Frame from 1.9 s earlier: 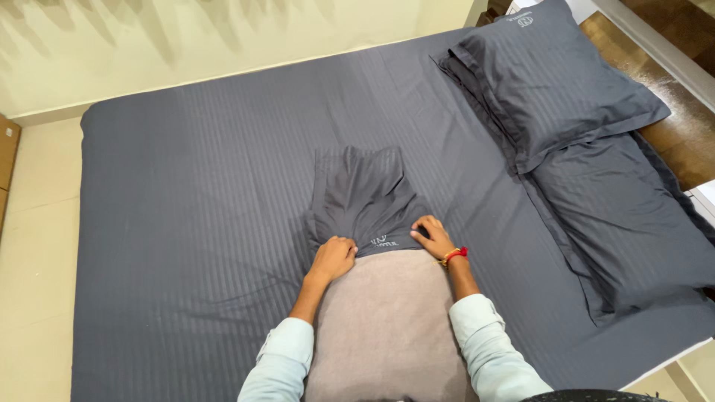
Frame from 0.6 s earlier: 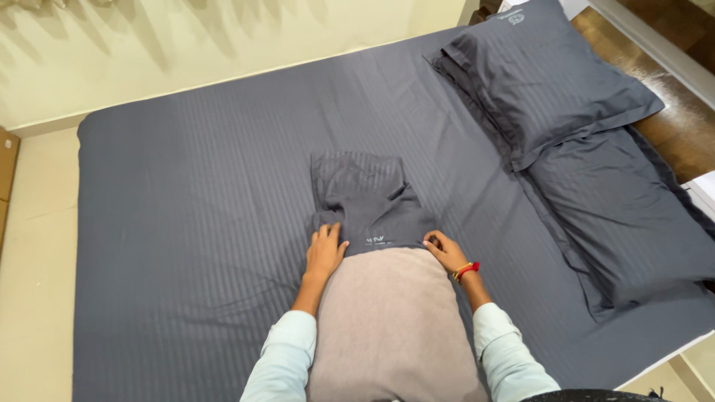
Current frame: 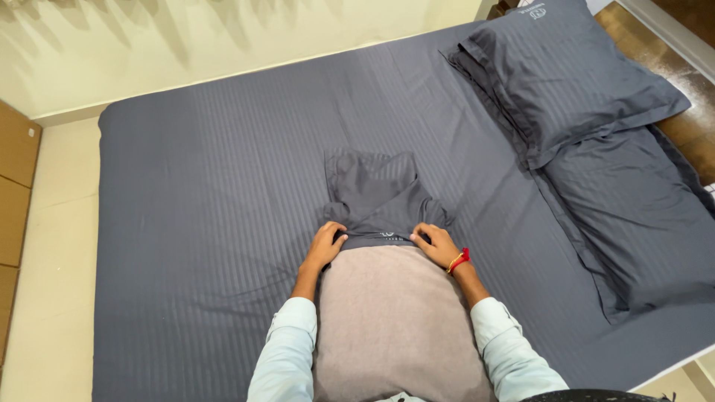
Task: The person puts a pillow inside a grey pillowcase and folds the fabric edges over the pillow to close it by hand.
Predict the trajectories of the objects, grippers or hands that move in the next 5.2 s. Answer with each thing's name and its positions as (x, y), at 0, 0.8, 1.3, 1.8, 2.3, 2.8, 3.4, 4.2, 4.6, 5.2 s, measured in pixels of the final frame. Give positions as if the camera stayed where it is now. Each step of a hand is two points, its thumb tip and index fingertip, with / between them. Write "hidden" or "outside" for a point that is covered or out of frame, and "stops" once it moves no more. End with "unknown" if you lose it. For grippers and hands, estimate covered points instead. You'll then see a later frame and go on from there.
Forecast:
pinkish-beige pillow: (393, 316) (401, 305) (362, 293) (335, 271) (367, 235) (392, 282) (400, 302) (395, 315) (390, 318) (389, 318)
grey pillowcase: (378, 203) (366, 197) (361, 179) (337, 148) (337, 90) (364, 181) (371, 203) (358, 211) stops
left hand: (345, 235)/(344, 229) (416, 214)/(388, 199) (367, 205)/(343, 196) (312, 157)/(306, 161) (292, 139)/(294, 145) (321, 233)/(301, 219) (346, 238)/(346, 241) (353, 264)/(352, 266) (336, 235)/(336, 235) (345, 232)/(347, 231)
right hand: (413, 237)/(416, 237) (420, 218)/(440, 206) (394, 203)/(381, 186) (365, 223)/(367, 207) (427, 161)/(426, 141) (429, 230)/(426, 229) (454, 221)/(445, 226) (384, 230)/(388, 226) (390, 234)/(392, 236) (381, 235)/(383, 231)

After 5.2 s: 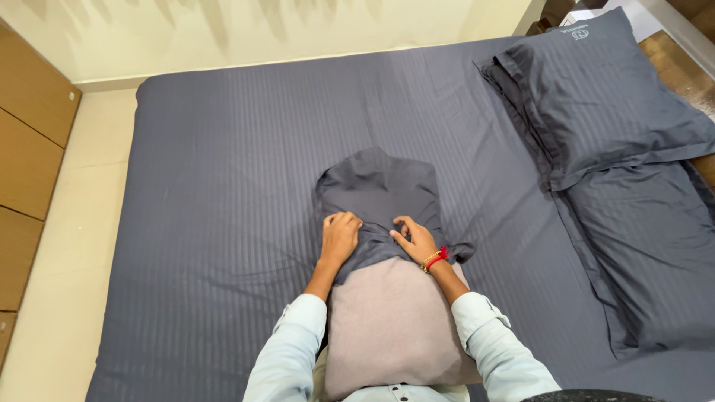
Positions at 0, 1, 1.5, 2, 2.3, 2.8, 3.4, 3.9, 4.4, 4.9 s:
pinkish-beige pillow: (391, 313) (389, 313) (391, 314) (387, 314) (392, 311) (393, 309) (396, 313) (401, 309) (407, 316) (410, 313)
grey pillowcase: (377, 205) (374, 212) (381, 210) (377, 213) (373, 211) (373, 212) (378, 217) (388, 214) (395, 218) (393, 217)
left hand: (359, 224)/(361, 223) (337, 236)/(335, 239) (356, 229)/(354, 227) (348, 231)/(344, 230) (356, 236)/(352, 237) (339, 251)/(339, 249) (347, 242)/(348, 241) (378, 226)/(371, 217) (390, 225)/(381, 221) (390, 225)/(381, 226)
right hand: (394, 231)/(397, 227) (397, 229)/(400, 232) (401, 235)/(403, 234) (399, 232)/(402, 233) (406, 225)/(410, 228) (411, 223)/(414, 227) (422, 236)/(427, 235) (432, 239)/(431, 236) (435, 231)/(435, 232) (439, 241)/(439, 246)

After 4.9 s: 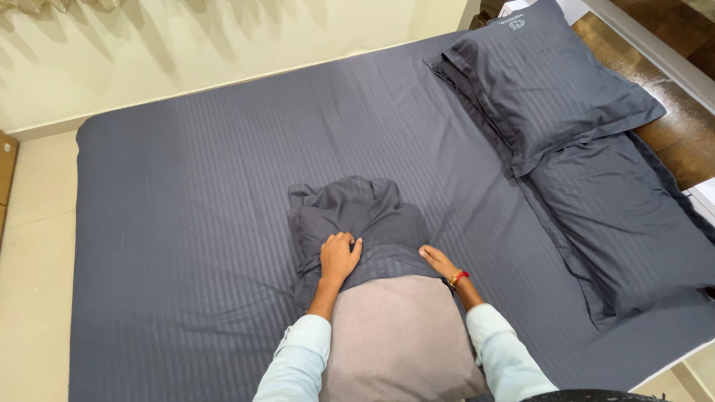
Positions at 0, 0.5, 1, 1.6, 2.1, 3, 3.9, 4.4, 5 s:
pinkish-beige pillow: (394, 326) (399, 324) (398, 323) (402, 325) (385, 325) (384, 329) (371, 332) stops
grey pillowcase: (363, 231) (368, 235) (377, 232) (378, 232) (361, 233) (358, 237) (343, 242) stops
left hand: (361, 240)/(352, 243) (359, 217)/(350, 212) (363, 216)/(352, 206) (357, 206)/(354, 204) (347, 241)/(340, 233) (318, 252)/(318, 250) (310, 277)/(310, 274) (311, 275)/(312, 276) (317, 267)/(316, 265)
right hand: (412, 247)/(413, 252) (415, 234)/(422, 243) (431, 254)/(437, 263) (432, 267)/(436, 278) (406, 239)/(407, 237) (410, 240)/(413, 239) (365, 246)/(369, 245) stops

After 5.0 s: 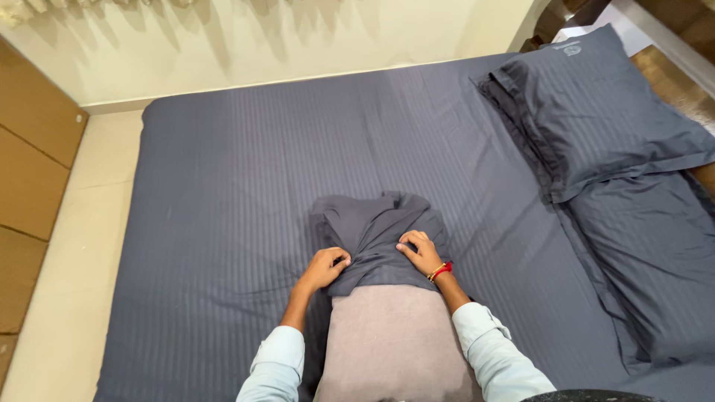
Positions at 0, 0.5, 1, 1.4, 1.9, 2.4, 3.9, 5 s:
pinkish-beige pillow: (390, 331) (390, 328) (391, 331) (389, 332) (389, 332) (391, 333) (409, 324) (409, 329)
grey pillowcase: (375, 240) (378, 240) (383, 238) (380, 242) (380, 240) (381, 243) (396, 248) (402, 241)
left hand: (348, 261)/(347, 258) (348, 257)/(344, 260) (352, 245)/(352, 244) (342, 251)/(341, 250) (342, 255)/(341, 250) (348, 248)/(342, 251) (383, 221)/(380, 217) (379, 224)/(374, 211)
right hand: (397, 246)/(403, 244) (400, 242)/(406, 243) (397, 250)/(400, 243) (398, 247)/(398, 248) (399, 244)/(402, 247) (405, 243)/(412, 248) (446, 233)/(451, 240) (461, 262)/(464, 256)

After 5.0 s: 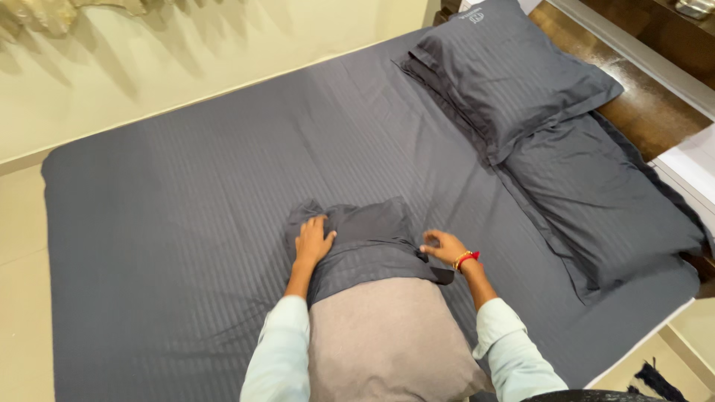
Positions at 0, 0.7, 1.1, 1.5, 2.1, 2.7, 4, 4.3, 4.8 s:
pinkish-beige pillow: (385, 328) (371, 342) (355, 341) (353, 343) (357, 342) (357, 341) (377, 338) (376, 330) (387, 321)
grey pillowcase: (360, 243) (340, 252) (331, 249) (338, 254) (327, 259) (329, 256) (350, 249) (353, 248) (360, 248)
left hand: (333, 233)/(325, 221) (320, 264)/(316, 262) (294, 266)/(290, 257) (297, 273)/(300, 270) (301, 274)/(301, 271) (299, 276)/(299, 272) (326, 256)/(321, 266) (326, 237)/(311, 229) (337, 221)/(327, 217)
right hand: (421, 249)/(422, 242) (377, 245)/(380, 238) (339, 257)/(343, 256) (329, 255)/(328, 250) (331, 249)/(333, 250) (332, 249)/(334, 249) (377, 250)/(389, 253) (385, 231)/(395, 220) (401, 228)/(405, 240)

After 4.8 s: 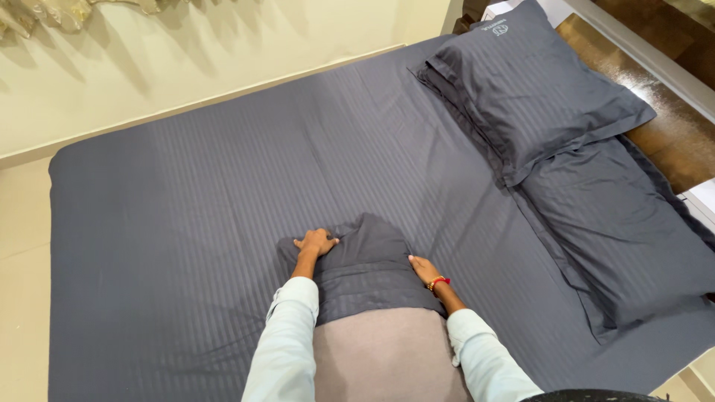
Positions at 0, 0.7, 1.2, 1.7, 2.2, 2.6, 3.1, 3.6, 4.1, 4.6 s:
pinkish-beige pillow: (383, 348) (383, 358) (380, 357) (380, 361) (374, 363) (367, 364) (363, 365) (368, 365) (375, 350) (352, 332)
grey pillowcase: (360, 269) (358, 269) (356, 266) (362, 265) (353, 269) (342, 270) (335, 273) (343, 276) (323, 262) (296, 248)
left hand: (338, 239)/(328, 234) (326, 232)/(318, 232) (338, 243)/(328, 228) (354, 273)/(348, 265) (322, 273)/(312, 273) (305, 282)/(302, 283) (296, 285)/(297, 293) (295, 286)/(298, 296) (389, 260)/(349, 232) (326, 246)/(314, 231)
right hand: (404, 251)/(408, 263) (416, 280)/(413, 287) (395, 265)/(396, 257) (398, 267)/(400, 265) (402, 268)/(403, 268) (387, 265)/(390, 265) (359, 264)/(363, 258) (385, 271)/(389, 267) (387, 242)/(385, 231) (376, 239)/(357, 235)

